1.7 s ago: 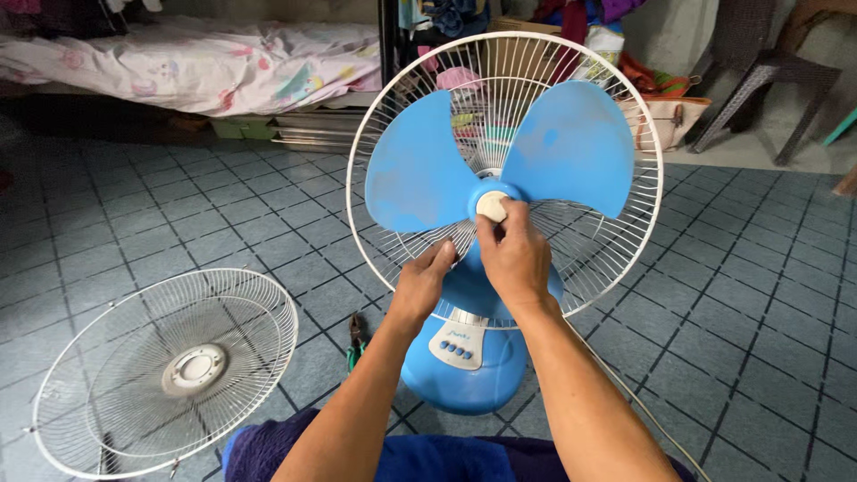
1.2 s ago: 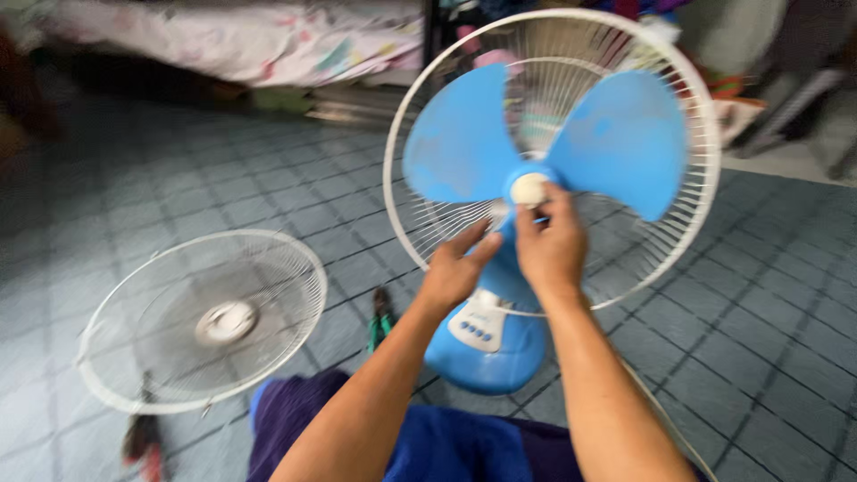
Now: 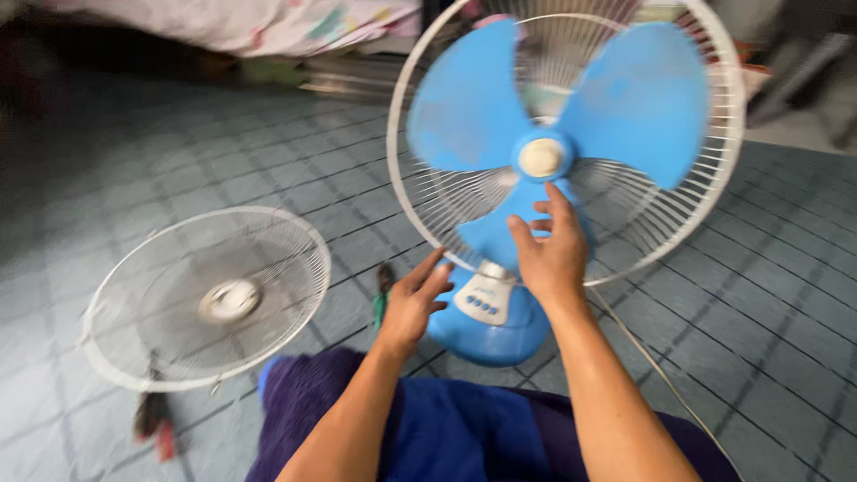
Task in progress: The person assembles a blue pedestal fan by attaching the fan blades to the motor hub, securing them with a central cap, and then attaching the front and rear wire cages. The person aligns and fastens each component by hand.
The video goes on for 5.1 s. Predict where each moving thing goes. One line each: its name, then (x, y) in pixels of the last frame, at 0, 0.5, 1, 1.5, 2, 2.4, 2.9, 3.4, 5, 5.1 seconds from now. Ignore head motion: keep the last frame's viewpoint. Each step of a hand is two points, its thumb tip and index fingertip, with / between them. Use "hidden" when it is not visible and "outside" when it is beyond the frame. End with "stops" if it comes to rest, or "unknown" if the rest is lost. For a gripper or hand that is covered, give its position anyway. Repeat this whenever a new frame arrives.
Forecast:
white wire front fan cage: (218, 297) (218, 297) (218, 297) (220, 303) (170, 257) (237, 75) (527, 105) (536, 161) (523, 168) (506, 183)
left hand: (443, 268)/(441, 250) (418, 260)/(421, 245) (179, 349)/(192, 349) (226, 369)/(239, 372) (185, 338)/(196, 336) (195, 247)/(223, 231) (396, 175)/(398, 172) (423, 190)/(397, 188) unknown
right hand: (511, 221)/(547, 183) (427, 260)/(448, 221) (245, 304)/(261, 264) (243, 349)/(237, 310) (245, 326)/(254, 315) (428, 232)/(432, 221) (686, 239)/(668, 231) (689, 213)/(670, 196) (724, 102)/(705, 120) (713, 88)/(704, 103)

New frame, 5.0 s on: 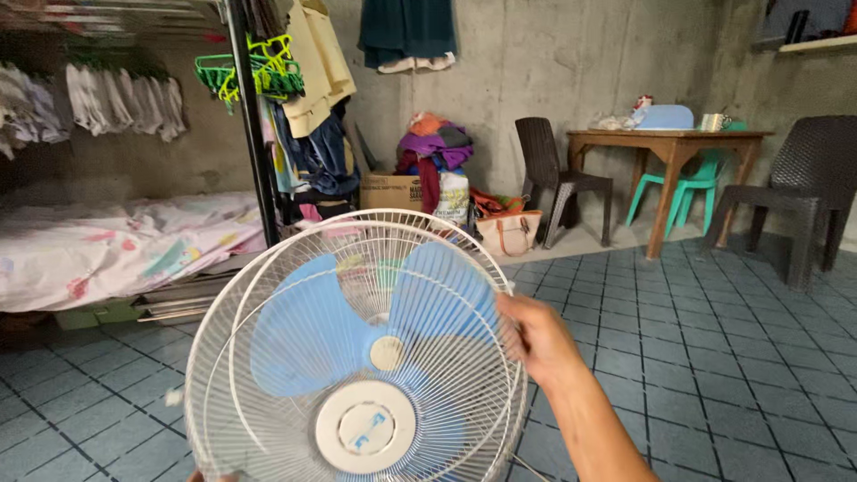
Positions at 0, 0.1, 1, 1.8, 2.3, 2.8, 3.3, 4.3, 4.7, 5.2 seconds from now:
white wire front fan cage: (359, 395) (358, 399) (282, 388) (356, 395) (353, 403) (353, 399) (362, 386) stops
right hand: (505, 298)/(499, 313) (490, 291)/(489, 302) (472, 334)/(449, 318) (532, 341)/(510, 359) (506, 296)/(503, 332) (454, 274)/(447, 270) (424, 255)/(429, 227) (424, 245)/(429, 228) stops

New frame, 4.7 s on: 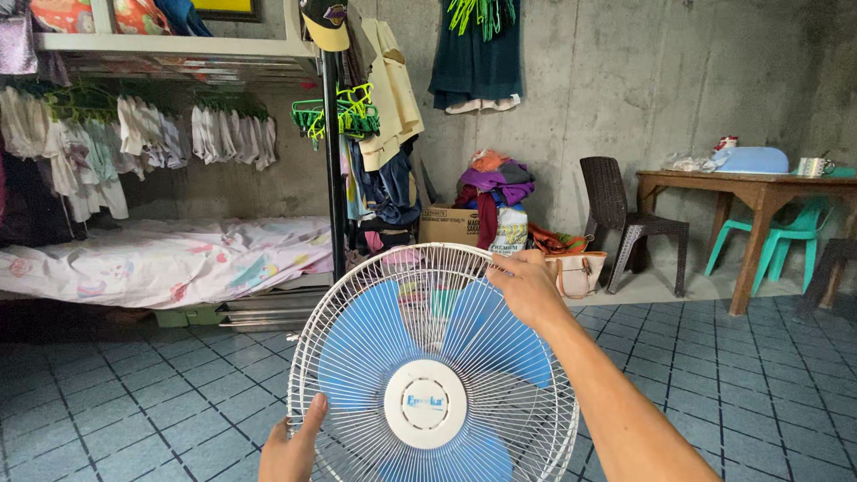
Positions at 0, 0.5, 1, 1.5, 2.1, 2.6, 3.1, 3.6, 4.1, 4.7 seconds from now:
left hand: (322, 396)/(290, 421) (319, 394)/(291, 420) (322, 397)/(289, 420) (326, 432)/(314, 423) (324, 423)/(300, 411) (325, 422)/(298, 416) (320, 423)/(295, 412) (320, 419)/(292, 415) (329, 426)/(303, 412) (328, 431)/(292, 414)
right hand: (490, 271)/(495, 259) (489, 269)/(492, 255) (491, 271)/(494, 257) (492, 272)/(497, 256) (491, 268)/(495, 256) (493, 266)/(496, 254) (490, 263)/(495, 254) (493, 264)/(496, 255) (489, 277)/(493, 264) (488, 295)/(501, 270)

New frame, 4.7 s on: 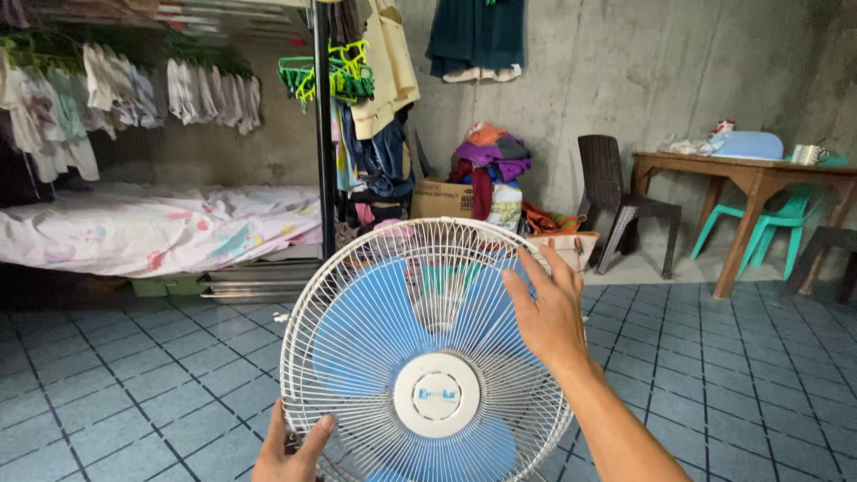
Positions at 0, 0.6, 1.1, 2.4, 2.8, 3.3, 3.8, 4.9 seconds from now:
white wire front fan cage: (434, 375) (434, 376) (431, 376) (428, 377) (425, 377) (439, 379) (459, 378) (445, 381)
left hand: (329, 415)/(289, 397) (326, 415)/(287, 399) (328, 416)/(311, 383) (324, 425)/(297, 391) (329, 417)/(300, 387) (455, 373)/(407, 316) (578, 339)/(557, 275) (580, 311)/(572, 297)
right hand: (509, 279)/(521, 252) (510, 284)/(523, 254) (580, 352)/(592, 331) (578, 332)/(580, 311) (579, 334)/(584, 314) (578, 333)/(588, 309) (587, 331)/(589, 314) (581, 331)/(581, 318)

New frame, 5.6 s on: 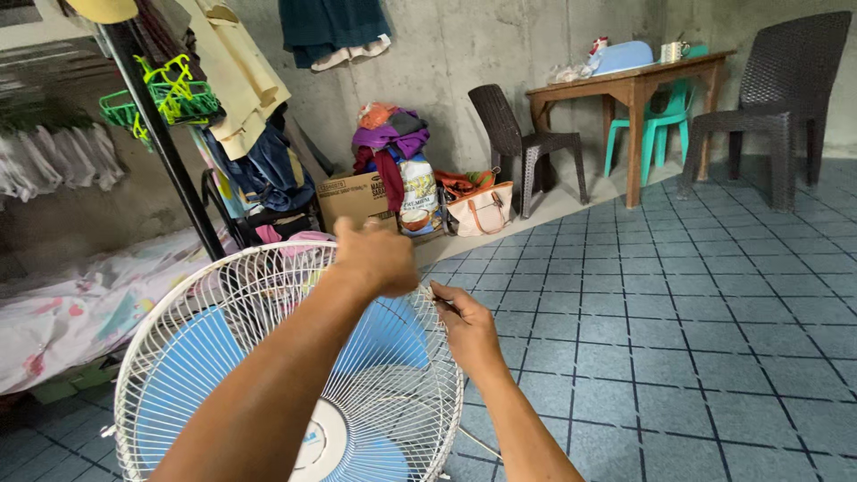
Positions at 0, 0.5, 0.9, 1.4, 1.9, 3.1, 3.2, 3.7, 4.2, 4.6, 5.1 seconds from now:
white wire front fan cage: (297, 408) (293, 399) (291, 402) (295, 407) (295, 407) (269, 413) (268, 403) (261, 411) (242, 414) (212, 426) (220, 426)
left hand: (411, 278)/(399, 262) (406, 269)/(395, 259) (408, 271)/(394, 261) (410, 276)/(394, 261) (414, 270)/(404, 262) (300, 281)/(277, 250) (254, 299)/(228, 267) (86, 439)/(75, 428) (101, 469)/(106, 453) (87, 476)/(84, 461) (79, 478)/(83, 461)
right hand: (437, 307)/(429, 285) (432, 281)/(417, 289) (428, 278)/(402, 291) (424, 281)/(401, 291) (426, 291)/(422, 285) (311, 291)/(315, 253) (275, 298)/(273, 259) (99, 444)/(73, 376) (59, 472)/(59, 377) (52, 447)/(52, 371) outside/(22, 455)

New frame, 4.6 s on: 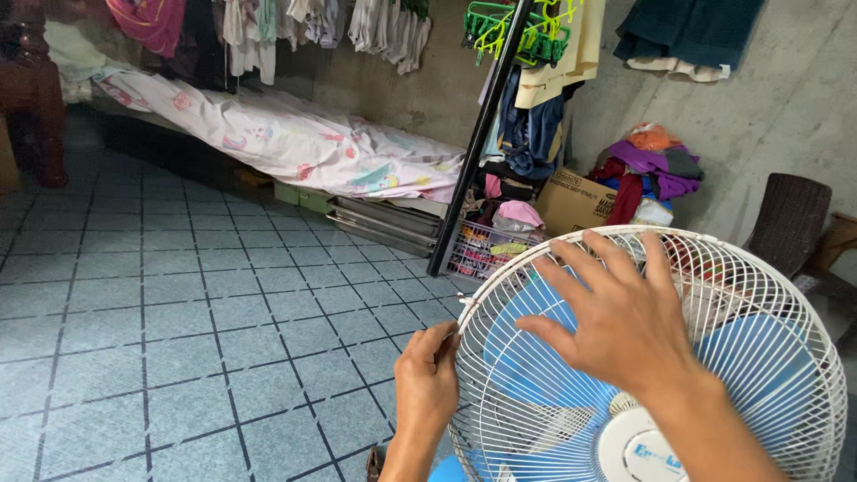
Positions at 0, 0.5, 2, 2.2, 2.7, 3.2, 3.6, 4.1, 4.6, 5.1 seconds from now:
white wire front fan cage: (648, 415) (660, 422) (648, 422) (645, 421) (645, 422) (647, 421) (658, 415) (667, 424) stops
left hand: (453, 339)/(453, 325) (454, 339)/(456, 325) (452, 343)/(462, 306) (453, 338)/(460, 308) (456, 329)/(458, 321) (464, 329)/(454, 297) (465, 329)/(459, 334) (467, 331)/(464, 324) (464, 332)/(465, 335) (462, 333)/(464, 328)
right hand: (520, 325)/(544, 263) (494, 407)/(506, 317) (498, 324)/(501, 304) (495, 317)/(507, 305) (489, 319)/(500, 307) (488, 323)/(496, 311) (490, 327)/(499, 325) (493, 365)/(511, 325) (493, 422)/(522, 350) (490, 416)/(520, 349)

